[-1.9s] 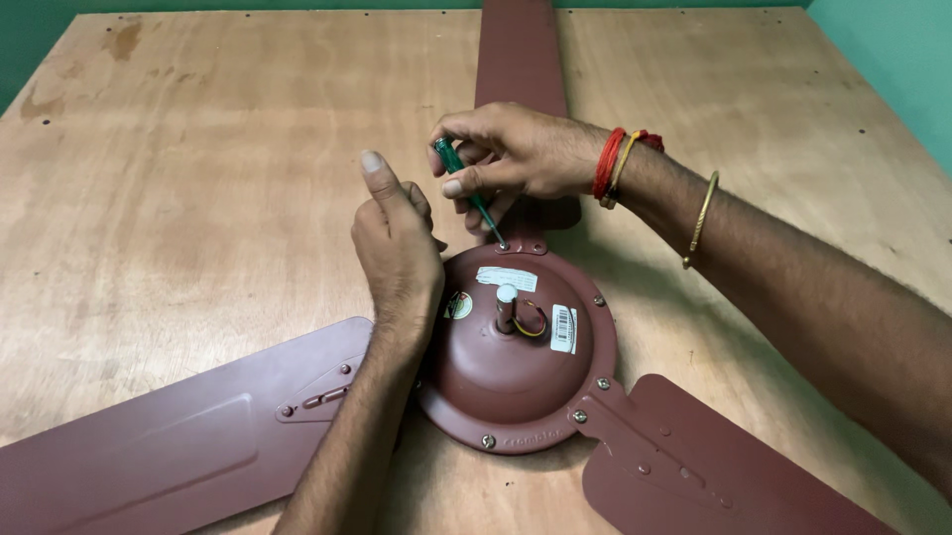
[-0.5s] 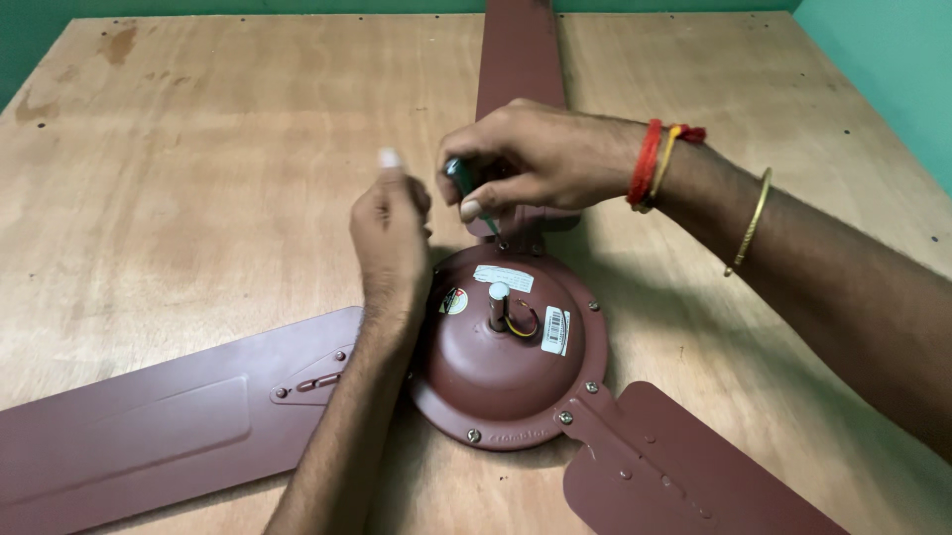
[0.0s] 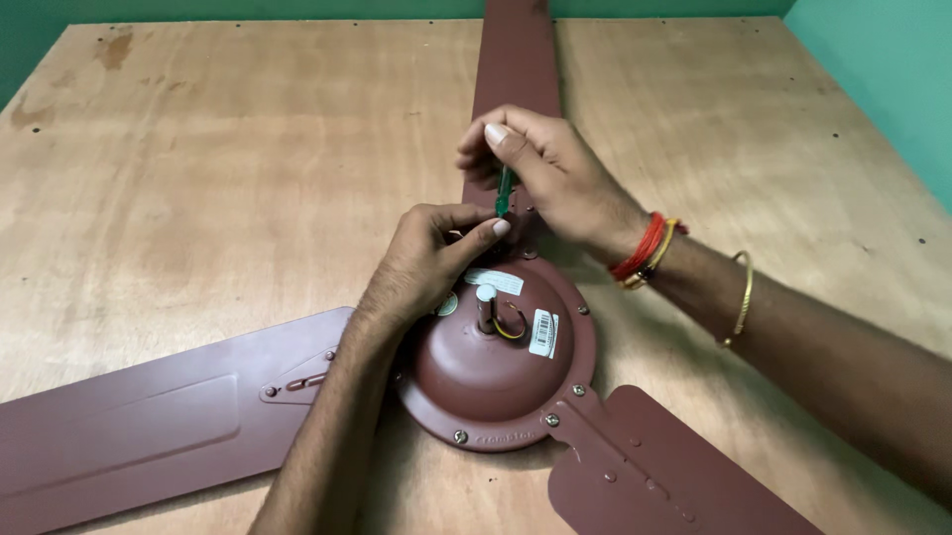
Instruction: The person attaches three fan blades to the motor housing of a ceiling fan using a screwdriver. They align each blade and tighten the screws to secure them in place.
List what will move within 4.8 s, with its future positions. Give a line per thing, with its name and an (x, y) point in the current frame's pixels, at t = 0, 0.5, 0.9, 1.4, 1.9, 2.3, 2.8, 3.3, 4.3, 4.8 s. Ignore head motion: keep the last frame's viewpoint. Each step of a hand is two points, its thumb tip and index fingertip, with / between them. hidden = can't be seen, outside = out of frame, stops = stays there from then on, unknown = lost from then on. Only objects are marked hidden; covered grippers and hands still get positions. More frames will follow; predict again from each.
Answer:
green-handled screwdriver: (503, 193) (493, 208) (494, 202) (500, 192) (511, 195) (511, 203) (503, 199) (498, 183) (530, 203) (532, 197)
maroon fan blade: (516, 86) (526, 92) (524, 95) (508, 83) (511, 82) (510, 86) (511, 89) (511, 91) (558, 94) (569, 94)
left hand: (503, 228)/(509, 235) (450, 214)/(467, 209) (449, 206)/(463, 195) (496, 237)/(520, 225) (505, 233)/(500, 225) (508, 234)/(499, 225) (498, 243)/(491, 225) (500, 250)/(500, 234) (484, 227)/(476, 193) (504, 202)/(488, 223)
right hand: (496, 124)/(472, 154) (482, 144)/(469, 159) (469, 161)/(460, 183) (481, 155)/(491, 161) (495, 176)/(497, 154) (518, 191)/(494, 178) (481, 139)/(470, 173) (464, 126)/(492, 182) (549, 127)/(525, 184) (558, 103)/(542, 161)

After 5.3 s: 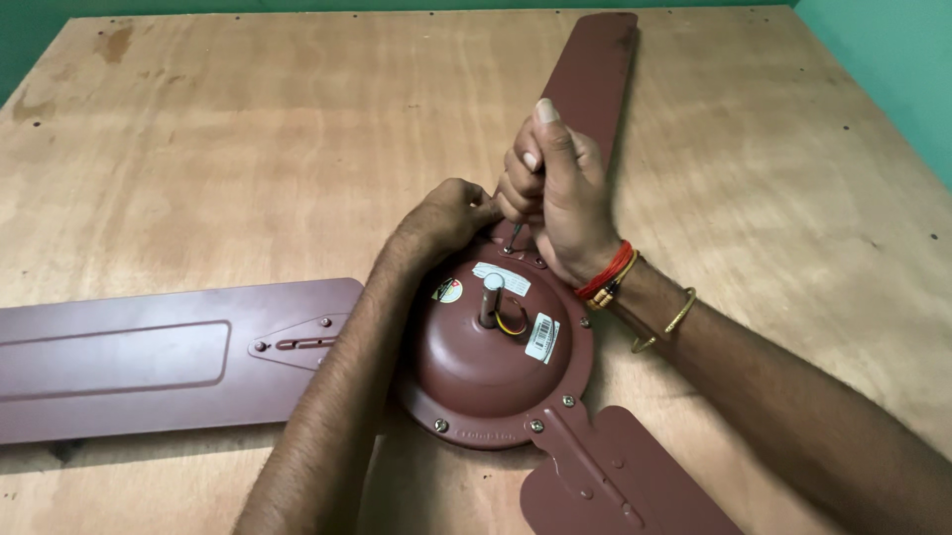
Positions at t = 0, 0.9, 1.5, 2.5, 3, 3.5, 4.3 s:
green-handled screwdriver: (528, 196) (527, 196) (509, 201) (534, 189) (530, 194) (526, 195) (519, 206)
left hand: (505, 207)/(488, 225) (502, 205)/(490, 220) (487, 215)/(488, 217) (518, 204)/(493, 224) (516, 202)/(491, 223) (515, 202)/(491, 223) (506, 213)/(486, 225)
right hand: (552, 103)/(538, 160) (540, 113)/(530, 170) (493, 135)/(529, 182) (537, 150)/(517, 133) (528, 158)/(508, 145) (525, 165)/(504, 152) (527, 118)/(539, 176)

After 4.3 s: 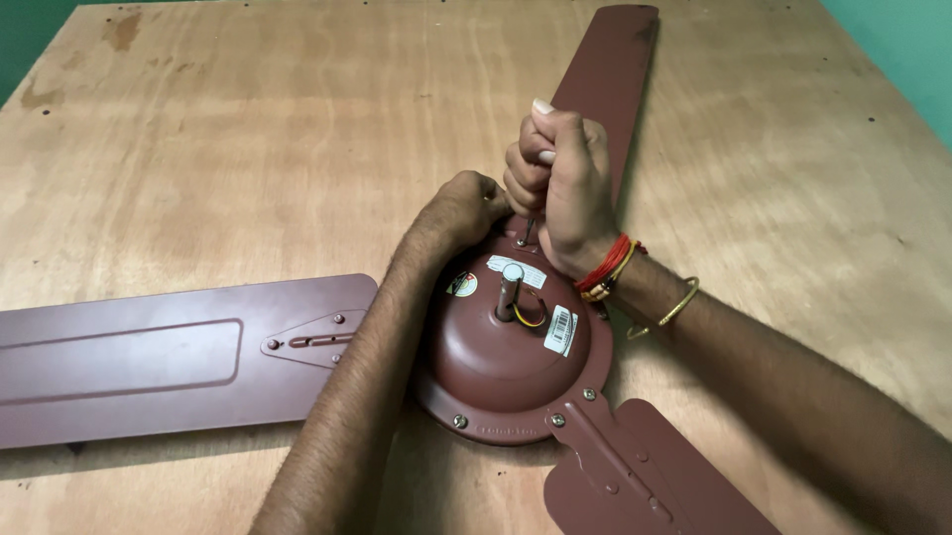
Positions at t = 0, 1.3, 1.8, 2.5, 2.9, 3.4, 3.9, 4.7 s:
right hand: (545, 101)/(557, 162) (550, 117)/(530, 126) (553, 120)/(534, 127) (551, 146)/(536, 153) (564, 141)/(558, 165) (530, 123)/(523, 140) (542, 122)/(523, 136) (538, 128)/(526, 151)

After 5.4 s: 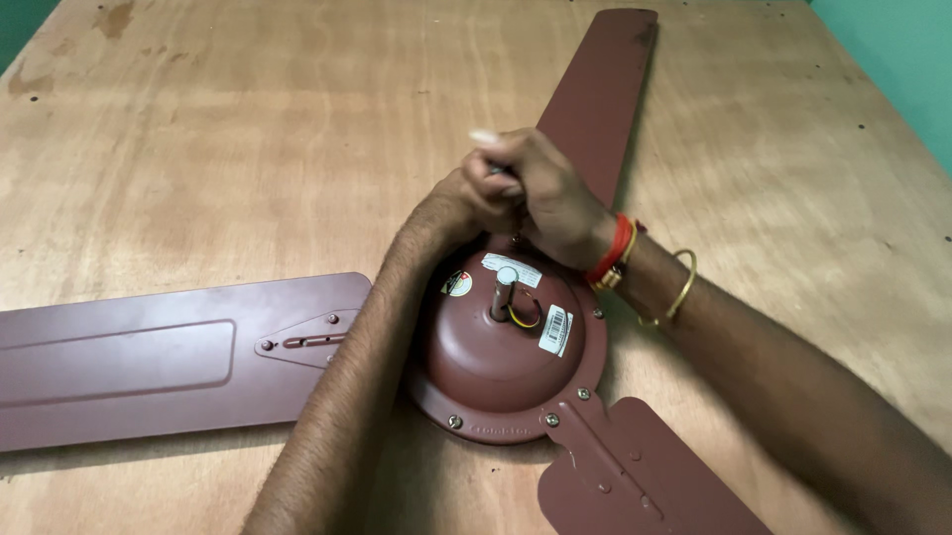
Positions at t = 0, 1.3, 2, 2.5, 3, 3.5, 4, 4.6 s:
green-handled screwdriver: (509, 190) (520, 218) (542, 165) (527, 185) (525, 192) (522, 182) stops
maroon fan blade: (599, 94) (567, 94) (573, 135) stops
left hand: (520, 205)/(515, 198) (507, 189)/(488, 208) (518, 196)/(496, 204) (494, 91)/(491, 95) (555, 166)/(560, 145) (534, 152)/(537, 133) stops
right hand: (492, 139)/(532, 189) (505, 239)/(521, 226) (531, 149)/(520, 148) (514, 171)/(501, 172) (522, 174)/(516, 175) (522, 196)/(503, 182) (520, 201)/(509, 192) (517, 206)/(518, 198)

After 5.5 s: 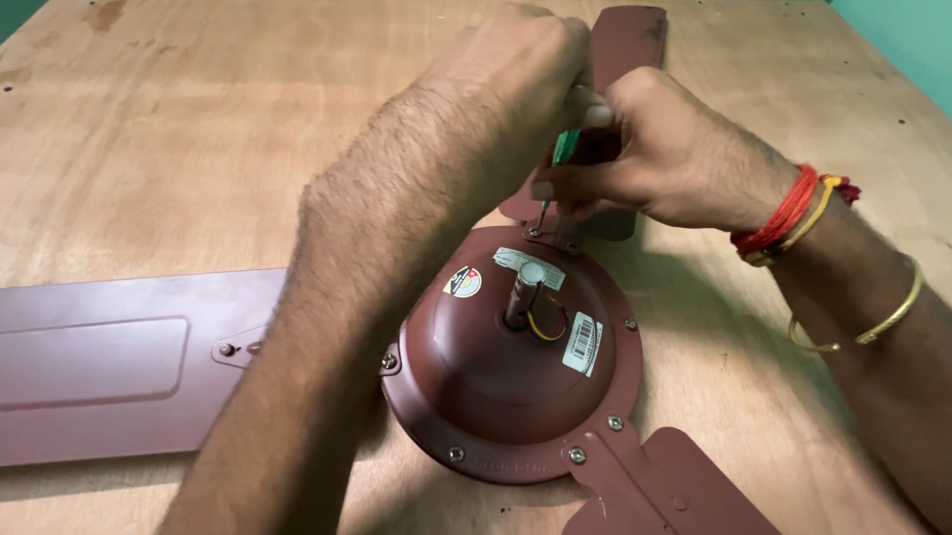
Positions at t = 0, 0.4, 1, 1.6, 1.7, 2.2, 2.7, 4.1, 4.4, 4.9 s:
left hand: (596, 110)/(543, 98) (609, 98)/(553, 84) (579, 95)/(538, 87) (567, 96)/(547, 88) (570, 97)/(546, 90) (587, 92)/(550, 73) (602, 87)/(568, 41) (580, 99)/(544, 82) (573, 97)/(575, 100) (566, 92)/(569, 99)
right hand: (546, 185)/(536, 182) (555, 194)/(533, 178) (549, 185)/(535, 161) (542, 184)/(534, 160) (541, 183)/(533, 159) (538, 188)/(530, 165) (539, 189)/(535, 176) (532, 186)/(531, 176) (535, 186)/(565, 177) (529, 185)/(573, 181)

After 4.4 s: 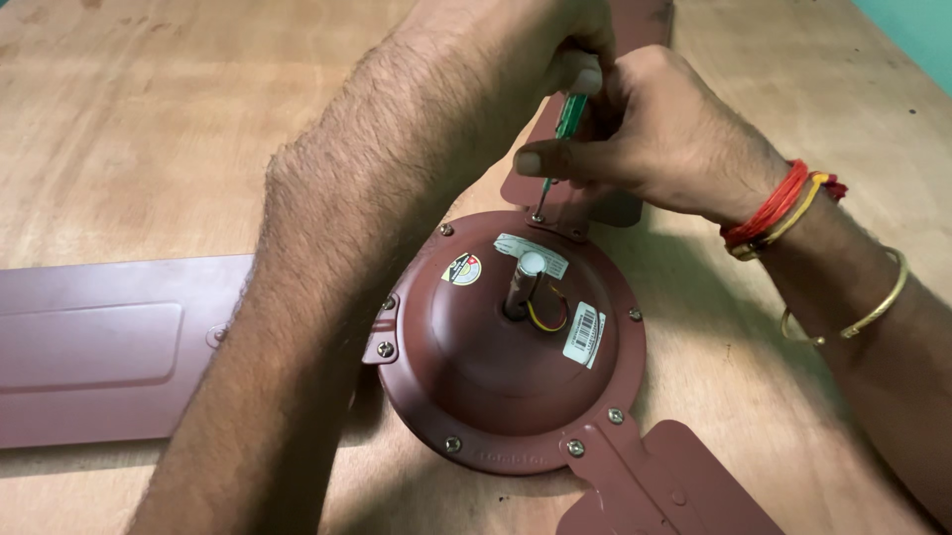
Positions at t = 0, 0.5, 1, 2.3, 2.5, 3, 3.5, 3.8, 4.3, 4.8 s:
left hand: (578, 72)/(579, 75) (571, 68)/(574, 75) (571, 67)/(574, 67) (574, 70)/(575, 71) (571, 72)/(573, 80) (585, 75)/(578, 68) (598, 81)/(553, 69) (601, 79)/(545, 66) (599, 58)/(546, 51) (574, 77)/(562, 55)
right hand: (536, 167)/(567, 159) (530, 167)/(575, 163) (530, 170)/(578, 168) (526, 168)/(554, 154) (526, 170)/(564, 156) (523, 172)/(552, 157) (530, 173)/(531, 162) (536, 179)/(539, 166) (551, 185)/(545, 165) (552, 169)/(547, 154)

